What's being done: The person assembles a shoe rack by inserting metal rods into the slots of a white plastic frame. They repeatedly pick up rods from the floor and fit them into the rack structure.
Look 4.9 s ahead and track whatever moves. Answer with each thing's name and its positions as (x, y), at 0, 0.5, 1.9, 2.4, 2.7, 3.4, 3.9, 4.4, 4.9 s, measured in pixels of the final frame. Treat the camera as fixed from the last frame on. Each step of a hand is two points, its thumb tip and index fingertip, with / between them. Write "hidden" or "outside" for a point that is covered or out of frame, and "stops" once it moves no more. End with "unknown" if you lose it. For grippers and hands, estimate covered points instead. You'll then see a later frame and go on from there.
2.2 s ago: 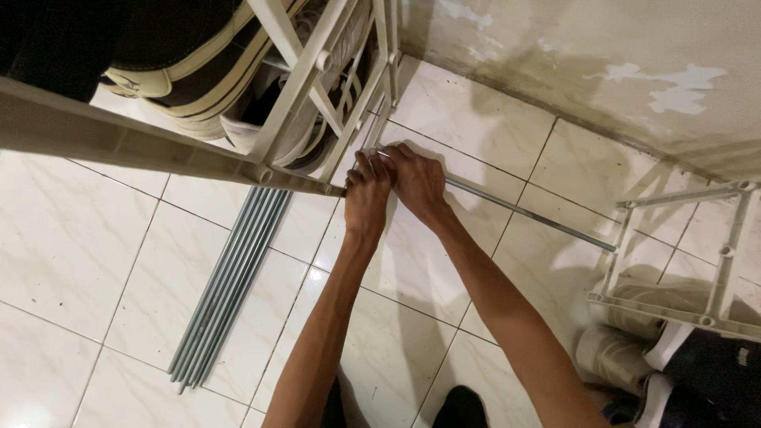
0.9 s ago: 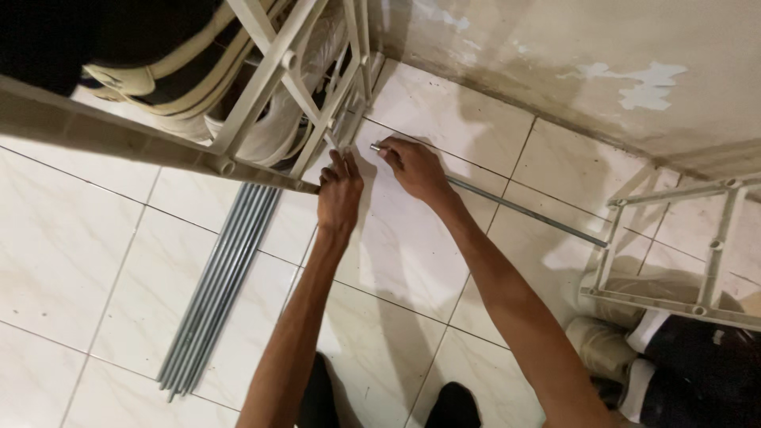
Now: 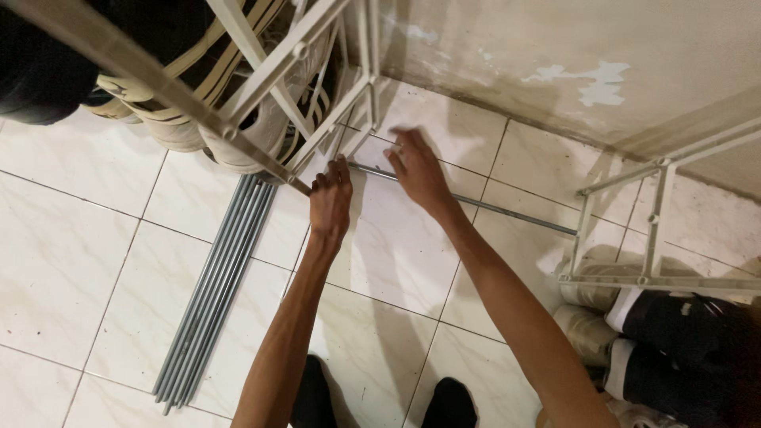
grey metal rod: (461, 199) (461, 199) (461, 199) (451, 205) (430, 214) (416, 221) (415, 228) (412, 223) (416, 235)
white plastic rack side frame: (288, 62) (421, 75) (507, 49) (476, 99) stops
white plastic rack side frame: (666, 220) (666, 220) (666, 220) (666, 220) (709, 232) outside (733, 218) (759, 223) (749, 224)
left hand: (329, 197)/(335, 156) (358, 189)/(375, 159) (423, 196)/(437, 180) (491, 224)/(506, 213) (505, 229)/(510, 224) (527, 234)/(533, 224) (525, 231)/(522, 224) (528, 231)/(525, 225) (532, 233)/(530, 227)
right hand: (386, 152)/(391, 133) (424, 145)/(430, 139) (488, 199)/(495, 193) (527, 239)/(529, 229) (532, 259)/(555, 239) (533, 266)/(550, 237) (544, 273)/(551, 233) stops

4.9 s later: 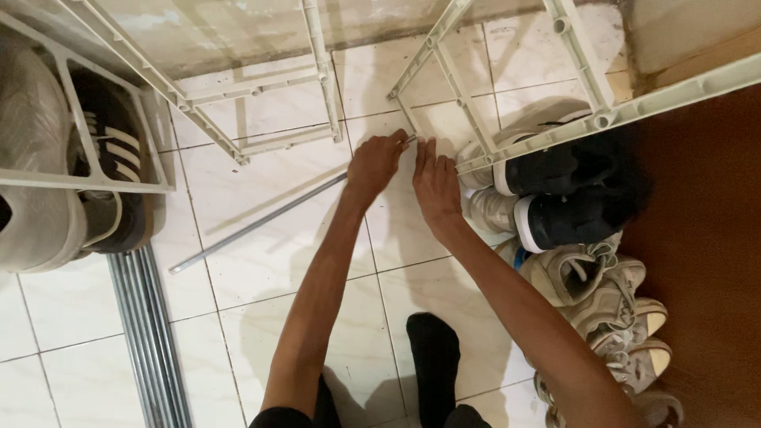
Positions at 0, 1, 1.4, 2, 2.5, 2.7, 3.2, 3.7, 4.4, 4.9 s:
grey metal rod: (295, 202) (299, 205) (302, 209) (306, 222) (251, 218) (240, 223) (204, 241) (152, 305) (117, 336) (150, 353)
white plastic rack side frame: (556, 42) (563, 35) (562, 30) (557, 34) (557, 19) (560, 18) (503, 18) (308, 21) outside (312, 19)
left hand: (404, 145)/(402, 140) (404, 148)/(406, 139) (399, 145)/(404, 138) (389, 135)/(397, 129) (362, 147)/(361, 141) (352, 151)/(351, 145) (323, 166)/(321, 156) (259, 200)/(256, 194) (227, 225)/(221, 218) (211, 234)/(207, 230)
right hand: (439, 175)/(425, 137) (443, 178)/(427, 139) (439, 174)/(425, 138) (443, 172)/(429, 134) (440, 178)/(427, 135) (438, 180)/(422, 140) (414, 188)/(386, 156) (359, 172)/(317, 158) (326, 156)/(289, 139) (236, 224)/(211, 206)

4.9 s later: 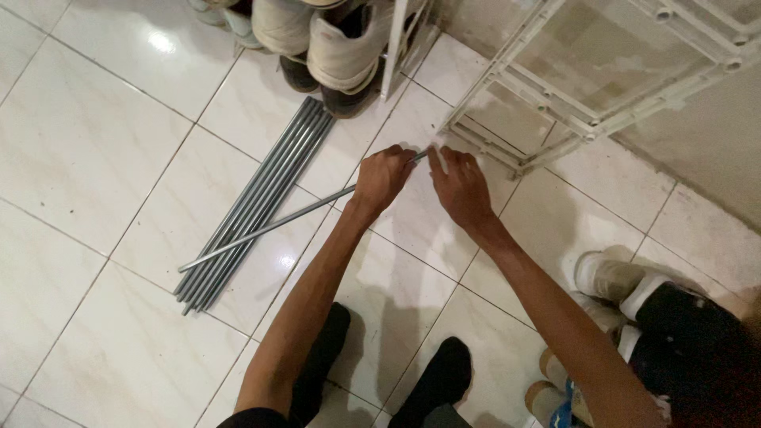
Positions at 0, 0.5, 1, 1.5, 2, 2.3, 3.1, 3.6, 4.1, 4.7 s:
grey metal rod: (304, 210) (271, 224) (270, 215) (254, 215) (235, 206) (235, 206) (243, 212) hidden hidden hidden
white plastic rack side frame: (571, 53) (571, 53) (571, 53) (571, 53) (571, 53) (571, 53) (571, 53) (571, 53) (571, 53) (540, 51)
white plastic rack side frame: (586, 65) (586, 65) (586, 65) (586, 65) (586, 65) (586, 65) (586, 65) (586, 65) (586, 65) (535, 60)
left hand: (414, 164)/(411, 160) (319, 186)/(319, 178) (280, 218)/(277, 213) (265, 220)/(244, 193) (241, 211)/(228, 189) (238, 209)/(220, 188) (307, 171)/(305, 167) (415, 147)/(413, 144) (469, 101)/(468, 65) (450, 98)/(459, 64)
right hand: (433, 171)/(434, 147) (384, 146)/(375, 136) (316, 165)/(301, 156) (284, 175)/(243, 167) (263, 169)/(225, 161) (265, 169)/(229, 160) (317, 163)/(322, 163) (450, 148)/(450, 141) (577, 126)/(602, 121) (570, 122)/(575, 114)

